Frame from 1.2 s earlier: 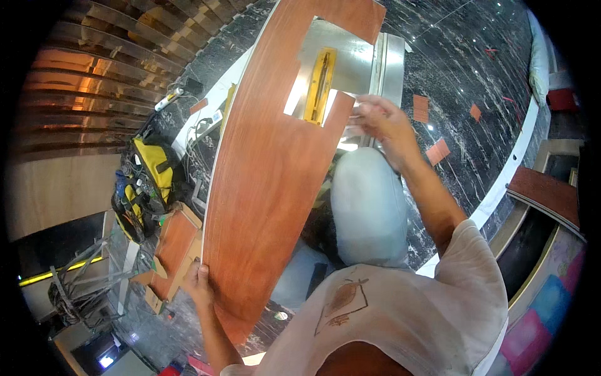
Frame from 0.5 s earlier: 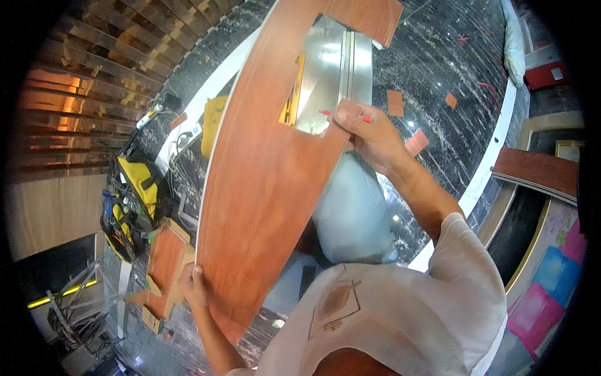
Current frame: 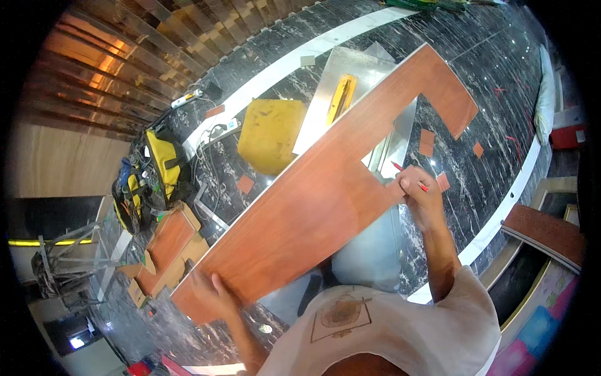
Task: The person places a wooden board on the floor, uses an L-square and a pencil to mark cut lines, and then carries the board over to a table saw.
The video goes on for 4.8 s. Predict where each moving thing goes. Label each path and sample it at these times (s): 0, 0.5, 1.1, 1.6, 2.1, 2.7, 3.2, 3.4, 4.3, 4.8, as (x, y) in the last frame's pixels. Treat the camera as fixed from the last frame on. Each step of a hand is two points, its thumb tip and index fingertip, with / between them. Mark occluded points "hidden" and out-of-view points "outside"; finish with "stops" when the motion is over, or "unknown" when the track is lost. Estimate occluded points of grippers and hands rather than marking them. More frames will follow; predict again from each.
long notched reddish-brown wooden board: (321, 190) (327, 186) (332, 193) (334, 148) (287, 77) (309, 74) (311, 83) (314, 85) stops
red pencil: (410, 178) (416, 161) hidden hidden hidden hidden hidden hidden hidden hidden
left hand: (216, 275)/(200, 273) (230, 295)/(232, 280) (222, 279)/(222, 262) (210, 233)/(210, 217) (155, 151)/(158, 139) (188, 142)/(186, 136) (216, 125)/(214, 119) (225, 126)/(222, 121) (230, 131)/(225, 125) (230, 132)/(226, 127)
right hand: (405, 180)/(402, 179) (428, 159)/(415, 162) (407, 135)/(405, 145) (440, 97)/(443, 94) (374, 57)/(380, 57) (449, 57)/(440, 53) (435, 76)/(436, 71) stops

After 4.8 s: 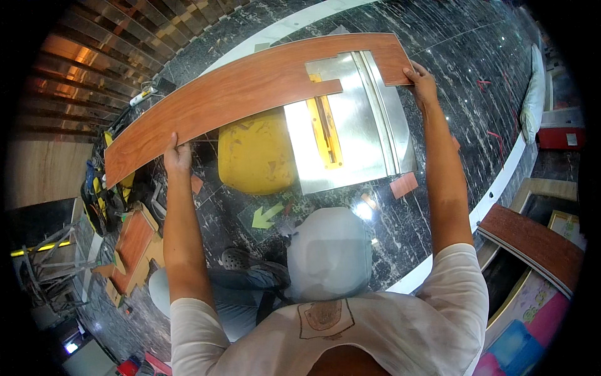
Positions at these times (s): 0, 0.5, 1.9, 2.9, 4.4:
long notched reddish-brown wooden board: (256, 81) (258, 86) (196, 59) (106, 103) hidden
left hand: (172, 134)/(170, 127) (173, 136)/(170, 130) (112, 146)/(113, 136) (43, 234)/(44, 215) unknown
right hand: (405, 68)/(406, 61) (407, 72)/(408, 65) (350, 34)/(356, 35) (431, 191)/(436, 189) (98, 348)/(100, 345)

